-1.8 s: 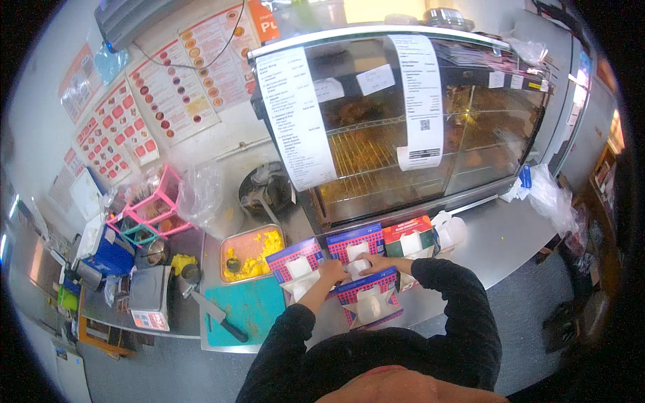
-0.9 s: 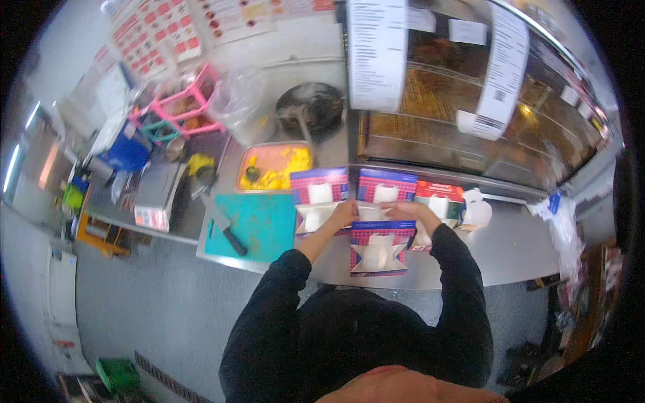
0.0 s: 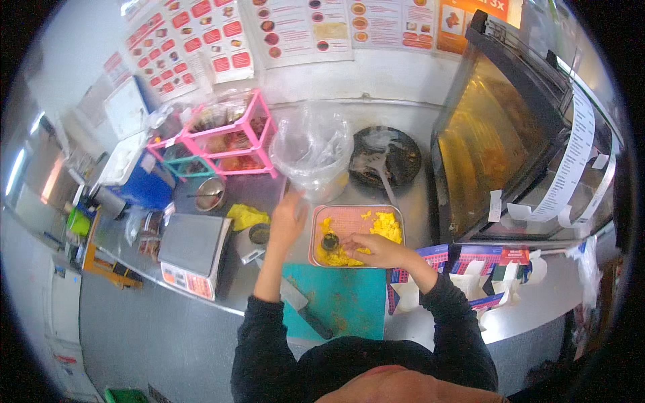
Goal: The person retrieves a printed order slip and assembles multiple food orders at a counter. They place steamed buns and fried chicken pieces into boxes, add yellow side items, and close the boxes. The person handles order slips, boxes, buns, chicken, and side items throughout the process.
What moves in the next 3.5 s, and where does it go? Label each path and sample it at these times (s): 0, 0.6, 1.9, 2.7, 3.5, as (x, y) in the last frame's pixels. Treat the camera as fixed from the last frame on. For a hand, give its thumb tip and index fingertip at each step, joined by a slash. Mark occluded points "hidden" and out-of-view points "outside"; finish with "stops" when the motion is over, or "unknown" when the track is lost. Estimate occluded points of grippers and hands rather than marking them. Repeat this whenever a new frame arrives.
sliding glass warmer door: (595, 214) (595, 214) (595, 214) (595, 214) (570, 200)
left hand: (307, 208)/(302, 193) (316, 152)/(307, 140) (475, 260)/(468, 263) (552, 310)/(554, 308) (540, 293)/(544, 280)
right hand: (348, 256)/(344, 246) (378, 151)/(385, 149) (484, 275)/(491, 270) (562, 276)/(549, 258) (597, 221)/(597, 228)

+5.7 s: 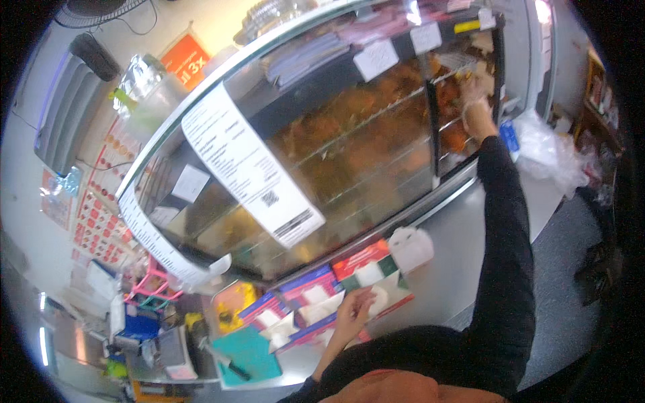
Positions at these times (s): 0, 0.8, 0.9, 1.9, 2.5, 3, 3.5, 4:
pink and blue checkered box: (314, 332) (314, 332) (314, 332) (314, 332) (314, 332) (314, 332) (314, 332) (343, 334)
sliding glass warmer door: (363, 151) (363, 151) (363, 151) (365, 162) (334, 170) (330, 181) stops
fried chicken piece: hidden hidden hidden (469, 87) (469, 87) (478, 92) (485, 95) (348, 333)
left hand: (368, 301)/(368, 289) (368, 306)/(370, 296) (368, 305)/(370, 295) (376, 305)/(379, 295) (380, 301)/(384, 292) (373, 307)/(376, 298) (312, 337)/(313, 332) (334, 356)/(324, 342)
right hand: (469, 110)/(459, 81) (461, 99)/(462, 78) (460, 100)/(464, 77) (456, 147)/(446, 140) (398, 184)/(398, 177) (459, 107)/(463, 84) (485, 98)/(489, 88) (355, 343)/(356, 326)

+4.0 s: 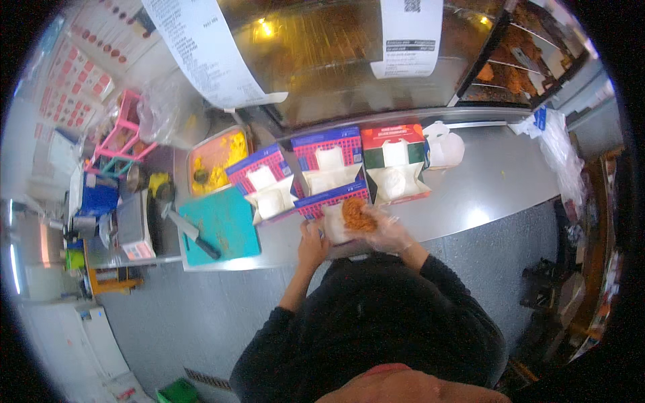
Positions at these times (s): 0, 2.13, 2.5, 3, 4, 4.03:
fried chicken piece: hidden (506, 52) (520, 82) (366, 159) (351, 185) (351, 185)
left hand: (324, 239)/(317, 221) (314, 209)/(298, 195) (322, 186)/(315, 176) (323, 208)/(320, 195) (305, 183)/(300, 172) (308, 182)/(303, 171)
right hand: (359, 229)/(361, 209) (499, 61)/(510, 50) (534, 88)/(519, 76) (359, 162)/(360, 144) (482, 57)/(481, 44) (476, 47)/(474, 34)

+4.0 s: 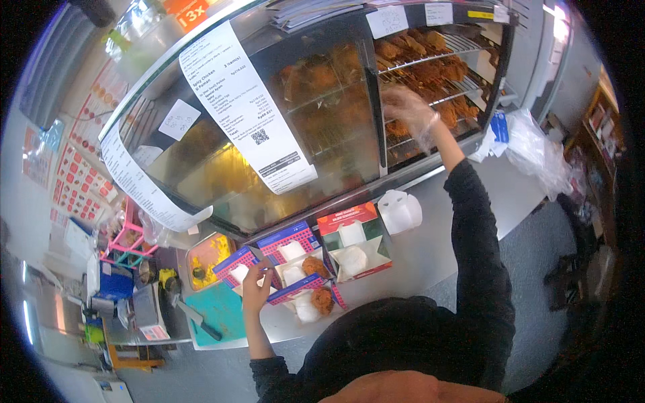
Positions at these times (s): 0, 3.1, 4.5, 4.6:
left hand: (270, 272)/(266, 263) (230, 306)/(224, 299) (211, 289)/(206, 283) (211, 289)/(207, 284)
right hand: (382, 107)/(378, 93) (203, 265)/(201, 258) (215, 281)/(220, 275) (212, 283)/(217, 277)

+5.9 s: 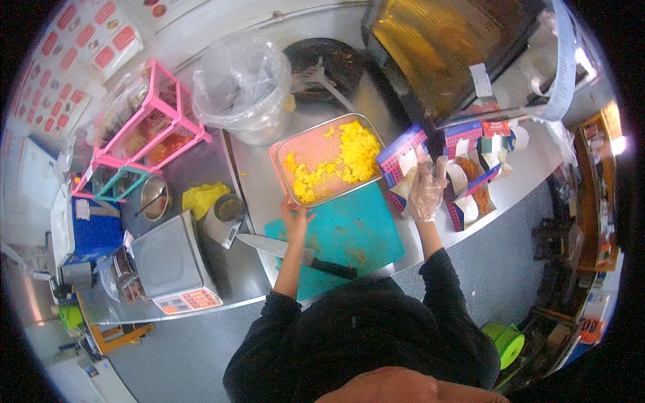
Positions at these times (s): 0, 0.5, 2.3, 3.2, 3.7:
pink and blue checkered box: (473, 204) (473, 204) (473, 204) (473, 204) (474, 186)
small metal portion cup: hidden hidden (326, 170) (474, 197) hidden
portion of scrambled egg: hidden hidden (321, 166) (472, 196) hidden
left hand: (303, 205)/(289, 196) (307, 203)/(293, 192) (294, 214)/(273, 206) (429, 230)/(442, 220) (435, 208)/(443, 206)
right hand: (411, 173)/(420, 160) (295, 167)/(290, 155) (330, 159)/(321, 160) (476, 196)/(480, 190) (450, 205)/(456, 195)

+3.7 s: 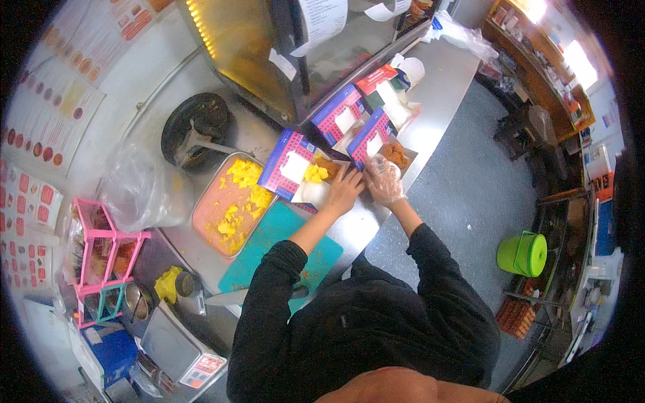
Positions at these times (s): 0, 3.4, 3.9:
pink and blue checkered box: (381, 148) (385, 161) (385, 161)
left hand: (355, 190)/(362, 183) (242, 249)/(231, 245) (239, 248)/(229, 242)
right hand: (369, 179)/(369, 166) (256, 214)/(257, 207) (252, 213)/(254, 206)

